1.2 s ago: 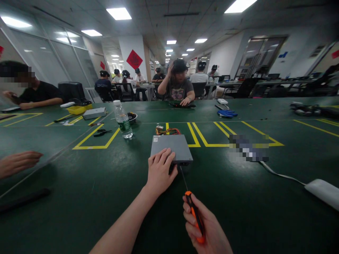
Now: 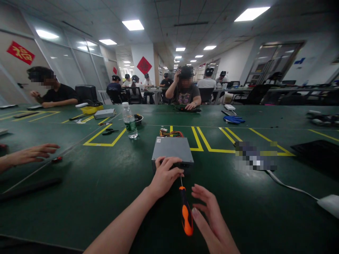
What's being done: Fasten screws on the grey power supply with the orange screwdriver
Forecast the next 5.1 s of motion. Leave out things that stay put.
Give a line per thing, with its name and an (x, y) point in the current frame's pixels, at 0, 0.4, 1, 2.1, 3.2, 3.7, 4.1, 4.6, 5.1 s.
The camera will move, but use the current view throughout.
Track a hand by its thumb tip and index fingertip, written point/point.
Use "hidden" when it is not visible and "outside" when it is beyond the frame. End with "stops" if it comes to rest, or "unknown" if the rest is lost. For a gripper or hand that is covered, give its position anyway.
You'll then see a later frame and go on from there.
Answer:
orange and black screwdriver: (185, 201) (184, 199) (185, 203) (183, 203) (184, 203) (186, 203) (189, 202) (200, 199) (201, 196)
left hand: (181, 172)/(183, 172) (181, 172)/(183, 170) (177, 166)/(182, 157) (176, 165)/(182, 158) (176, 166)/(181, 158) (176, 166)/(181, 158) (176, 166)/(181, 158) (176, 164)/(180, 157) (175, 163)/(180, 156)
right hand: (191, 207)/(190, 187) (192, 229)/(183, 225) (189, 233)/(182, 221) (184, 235)/(179, 220) (185, 236)/(184, 220) (188, 233)/(186, 217) (187, 216)/(188, 212) (199, 205)/(194, 203) (201, 202)/(195, 200)

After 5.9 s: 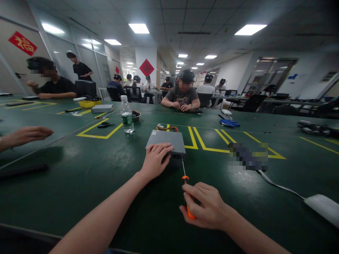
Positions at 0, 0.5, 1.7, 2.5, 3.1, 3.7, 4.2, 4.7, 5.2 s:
orange and black screwdriver: (187, 188) (183, 188) (185, 187) (189, 187) (191, 185) (191, 184) (193, 184) (188, 187) (190, 185)
right hand: (184, 207)/(184, 202) (181, 219)/(179, 201) (181, 215)/(182, 197) (182, 197)/(182, 194) (191, 185)/(186, 184) (192, 191)/(187, 187) (193, 185)/(193, 185) (188, 192)/(189, 196) (190, 192)/(191, 187)

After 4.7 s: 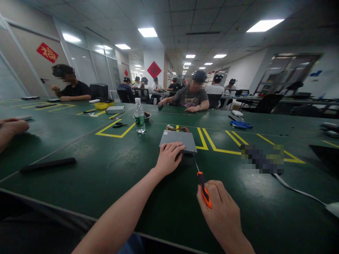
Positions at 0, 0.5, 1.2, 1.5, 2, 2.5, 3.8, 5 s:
orange and black screwdriver: (202, 183) (204, 182) (202, 185) (196, 185) (190, 183) (191, 183) (187, 181) (187, 182)
right hand: (202, 188)/(203, 191) (204, 189)/(204, 185) (200, 179)/(199, 186) (195, 180)/(195, 189) (189, 177)/(191, 185) (190, 177)/(191, 180) (188, 177)/(186, 177) (187, 176)/(184, 175)

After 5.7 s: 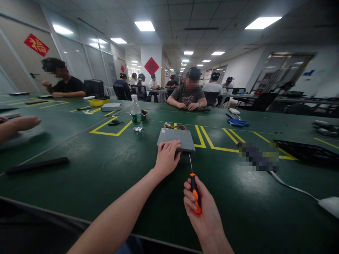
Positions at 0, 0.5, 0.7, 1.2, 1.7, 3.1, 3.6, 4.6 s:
right hand: (194, 179)/(191, 180) (197, 179)/(195, 181) (197, 178)/(195, 180) (198, 179)/(193, 177) (197, 179)/(192, 175) (200, 184)/(195, 179) (199, 183)/(200, 178) (198, 181)/(196, 182)

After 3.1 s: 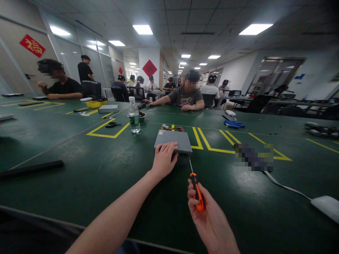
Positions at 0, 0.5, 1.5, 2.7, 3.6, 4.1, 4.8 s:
orange and black screwdriver: (195, 183) (196, 183) (194, 184) (193, 185) (184, 183) stops
left hand: (176, 155)/(178, 150) (176, 155)/(178, 149) (176, 155)/(178, 150) (175, 154)/(178, 150) (175, 155)/(178, 149) (176, 155)/(178, 150) (178, 158)/(180, 159)
right hand: (197, 185)/(192, 180) (196, 185)/(196, 179) (195, 183)/(193, 183) (193, 182)/(189, 181) (185, 179)/(180, 180) (185, 180)/(179, 180) (184, 177)/(179, 177)

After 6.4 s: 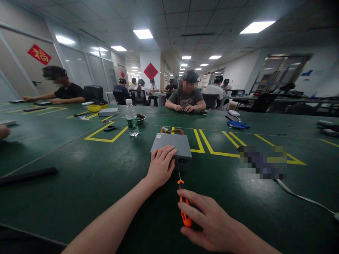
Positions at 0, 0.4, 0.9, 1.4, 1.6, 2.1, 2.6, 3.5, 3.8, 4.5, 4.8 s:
right hand: (184, 228)/(178, 207) (185, 230)/(182, 204) (187, 224)/(185, 203) (190, 222)/(185, 203) (191, 224)/(182, 201) (182, 229)/(176, 203) (177, 228)/(172, 203) (178, 230)/(177, 204) (175, 226)/(175, 208) (176, 231)/(177, 205) (176, 226)/(174, 206)

